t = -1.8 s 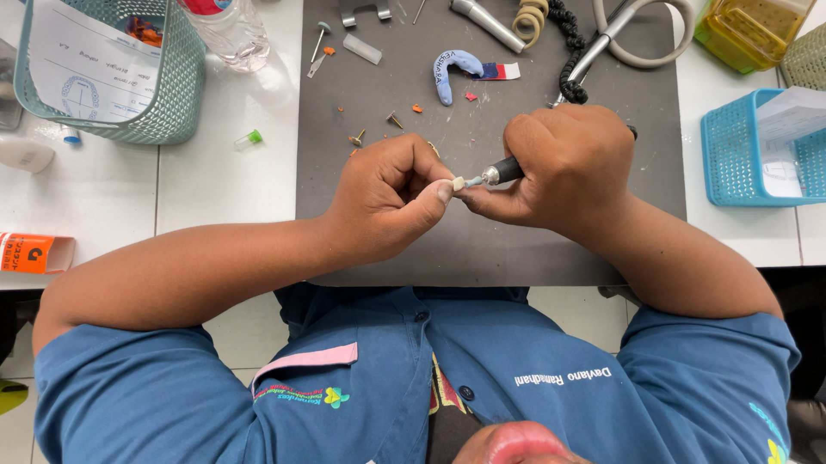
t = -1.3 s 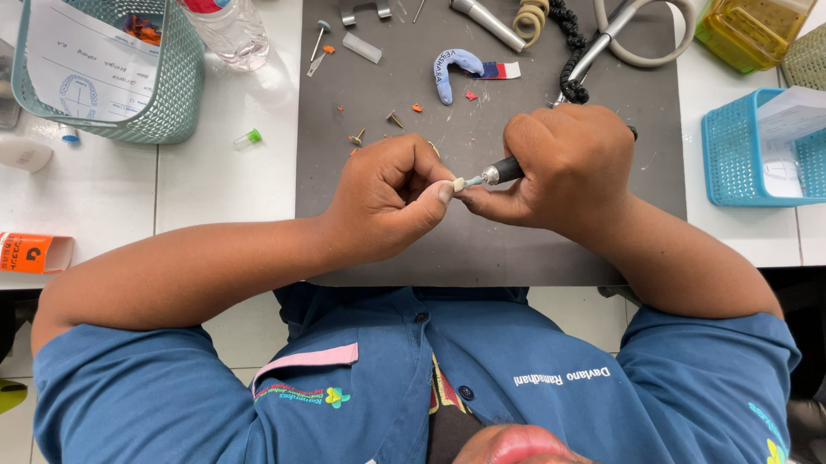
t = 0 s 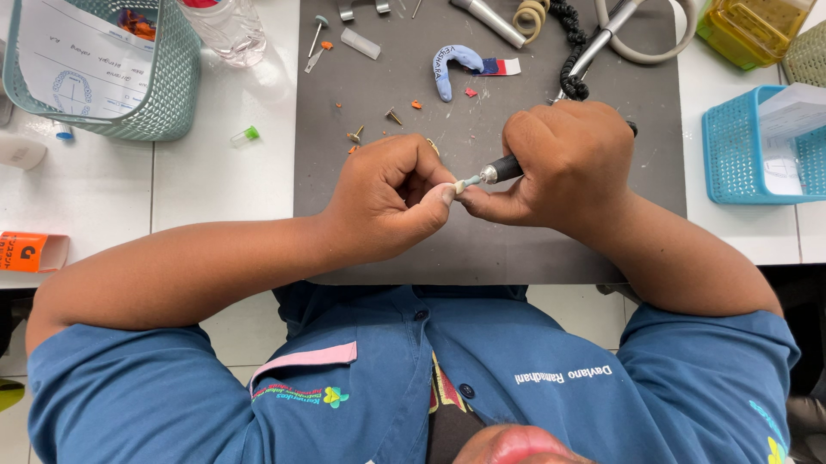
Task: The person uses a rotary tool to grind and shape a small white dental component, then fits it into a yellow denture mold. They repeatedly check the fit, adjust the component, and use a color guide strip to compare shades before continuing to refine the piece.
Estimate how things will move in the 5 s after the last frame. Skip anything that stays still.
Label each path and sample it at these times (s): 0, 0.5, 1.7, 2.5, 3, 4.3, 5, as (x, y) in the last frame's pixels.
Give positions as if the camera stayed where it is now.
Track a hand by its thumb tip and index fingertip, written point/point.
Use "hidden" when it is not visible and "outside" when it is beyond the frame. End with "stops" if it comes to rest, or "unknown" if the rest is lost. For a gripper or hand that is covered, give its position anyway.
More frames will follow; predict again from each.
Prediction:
black rotary handpiece: (508, 168) (506, 169) (511, 107) (519, 122) (519, 122) (520, 163) (509, 164)
small white artificial tooth: (460, 187) (460, 187) (455, 182) (456, 173) (464, 187) (462, 174) (458, 170)
left hand: (451, 195)/(438, 196) (450, 196)/(437, 196) (448, 184)/(443, 176) (449, 169)/(443, 166) (457, 186)/(444, 188) (446, 176)/(443, 172) (447, 172)/(439, 170)
right hand: (455, 182)/(526, 159) (454, 185)/(525, 161) (519, 120)/(514, 89) (468, 195)/(477, 140) (479, 186)/(477, 183) (465, 198)/(524, 163) (460, 199)/(530, 171)

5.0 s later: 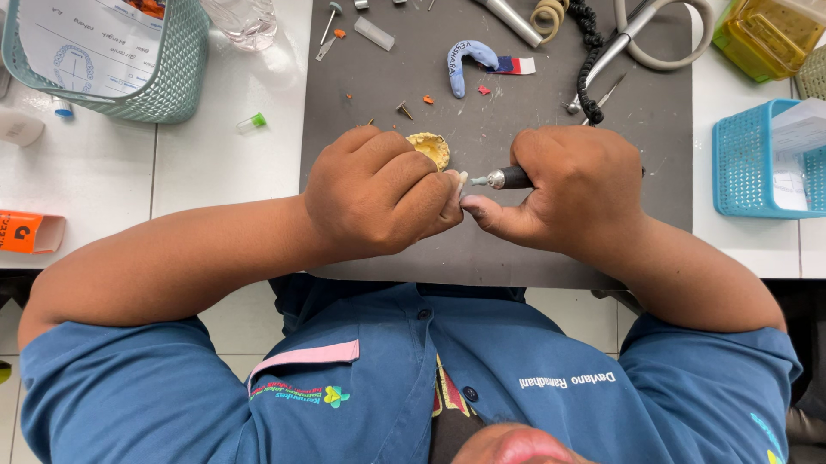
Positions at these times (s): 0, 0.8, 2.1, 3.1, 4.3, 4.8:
black rotary handpiece: (518, 178) (516, 182) (512, 94) (479, 108) stops
small white artificial tooth: (462, 179) (464, 183) (459, 126) (477, 138) (463, 136) (459, 136)
yellow denture mold: (427, 151) (427, 151) (427, 151) hidden (448, 124) (444, 131)
left hand: (451, 180)/(442, 179) (459, 193)/(450, 178) (449, 132)/(440, 129) (464, 141)/(460, 139) (453, 140)/(447, 105) (451, 147)/(449, 118)
right hand: (462, 207)/(535, 181) (462, 209)/(538, 184) (514, 117)/(524, 96) (478, 155)/(486, 123) (472, 150)/(475, 130) (470, 143)/(473, 126)

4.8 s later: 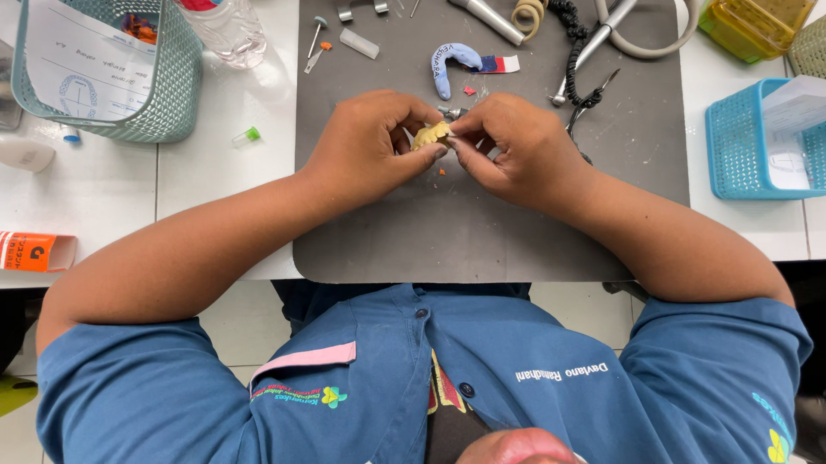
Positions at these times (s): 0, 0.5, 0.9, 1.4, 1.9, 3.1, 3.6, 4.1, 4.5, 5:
small white artificial tooth: (447, 139) (459, 138) (460, 141) (446, 168) hidden hidden (464, 99) (459, 100) stops
yellow denture mold: (431, 134) (442, 131) (445, 136) (443, 158) (442, 128) (447, 108) (459, 120) (456, 120) stops
left hand: (439, 150)/(436, 123) (441, 148)/(446, 115) (447, 157)/(447, 118) (443, 178)/(446, 142) (440, 140)/(443, 121) (442, 141)/(438, 81) (443, 147)/(439, 106) (443, 146)/(434, 110) (440, 145)/(431, 112) (440, 154)/(431, 112)
right hand: (457, 145)/(459, 128) (466, 138)/(468, 116) (469, 143)/(471, 118) (455, 169)/(468, 152) (452, 141)/(460, 112) (465, 121)/(470, 104) (485, 110)/(485, 126) (479, 106)/(476, 126) stops

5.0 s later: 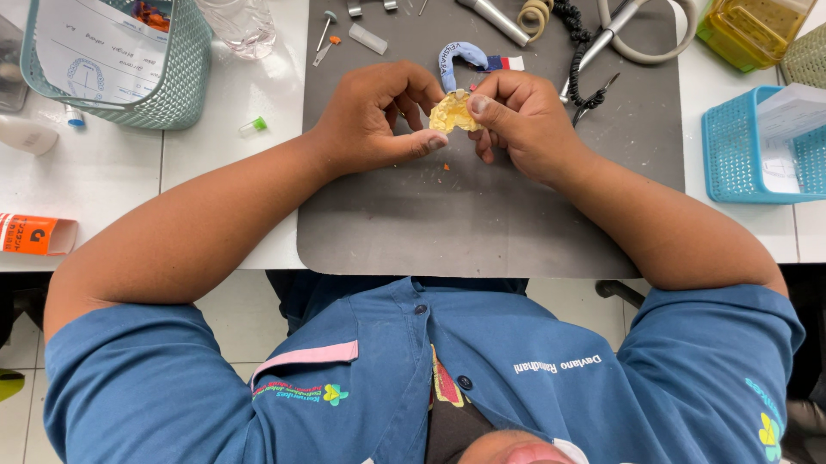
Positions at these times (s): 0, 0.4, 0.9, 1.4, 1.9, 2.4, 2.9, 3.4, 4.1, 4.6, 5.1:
yellow denture mold: (454, 112) (454, 114) (454, 115) (455, 111) (438, 83) (430, 63) (424, 46) (425, 51) (426, 54) (427, 58) (426, 61)
left hand: (443, 144)/(435, 102) (444, 147)/(434, 106) (444, 147)/(434, 106) (439, 140)/(437, 101) (427, 98)/(423, 70) (417, 81)/(409, 54) (412, 66)/(403, 40) (413, 69)/(405, 42) (414, 71)/(406, 47) (415, 75)/(408, 49) (416, 77)/(410, 53)
right hand: (478, 99)/(474, 116) (476, 100)/(473, 117) (475, 102)/(472, 118) (478, 100)/(475, 106) (483, 103)/(482, 85) (467, 137)/(448, 102) (467, 137)/(455, 105) stops

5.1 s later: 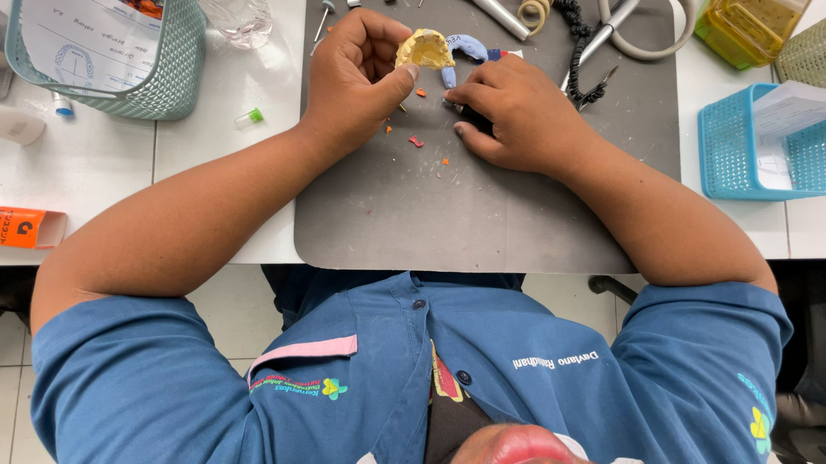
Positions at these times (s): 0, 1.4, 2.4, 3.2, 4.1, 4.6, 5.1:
small white artificial tooth: hidden hidden hidden (444, 60) (474, 95) hidden hidden
yellow denture mold: (423, 50) (424, 53) (426, 54) (436, 66) (457, 97) (460, 100) (462, 86)
left hand: (413, 67)/(407, 42) (413, 68)/(407, 45) (413, 70)/(407, 45) (422, 88)/(415, 55) (437, 119)/(458, 93) (445, 130)/(469, 73) (445, 115)/(453, 62)
right hand: (461, 130)/(451, 102) (463, 126)/(453, 105) (463, 125)/(452, 106) (469, 120)/(466, 81) (465, 106)/(471, 87) (476, 107)/(468, 111) (480, 91)/(471, 99)

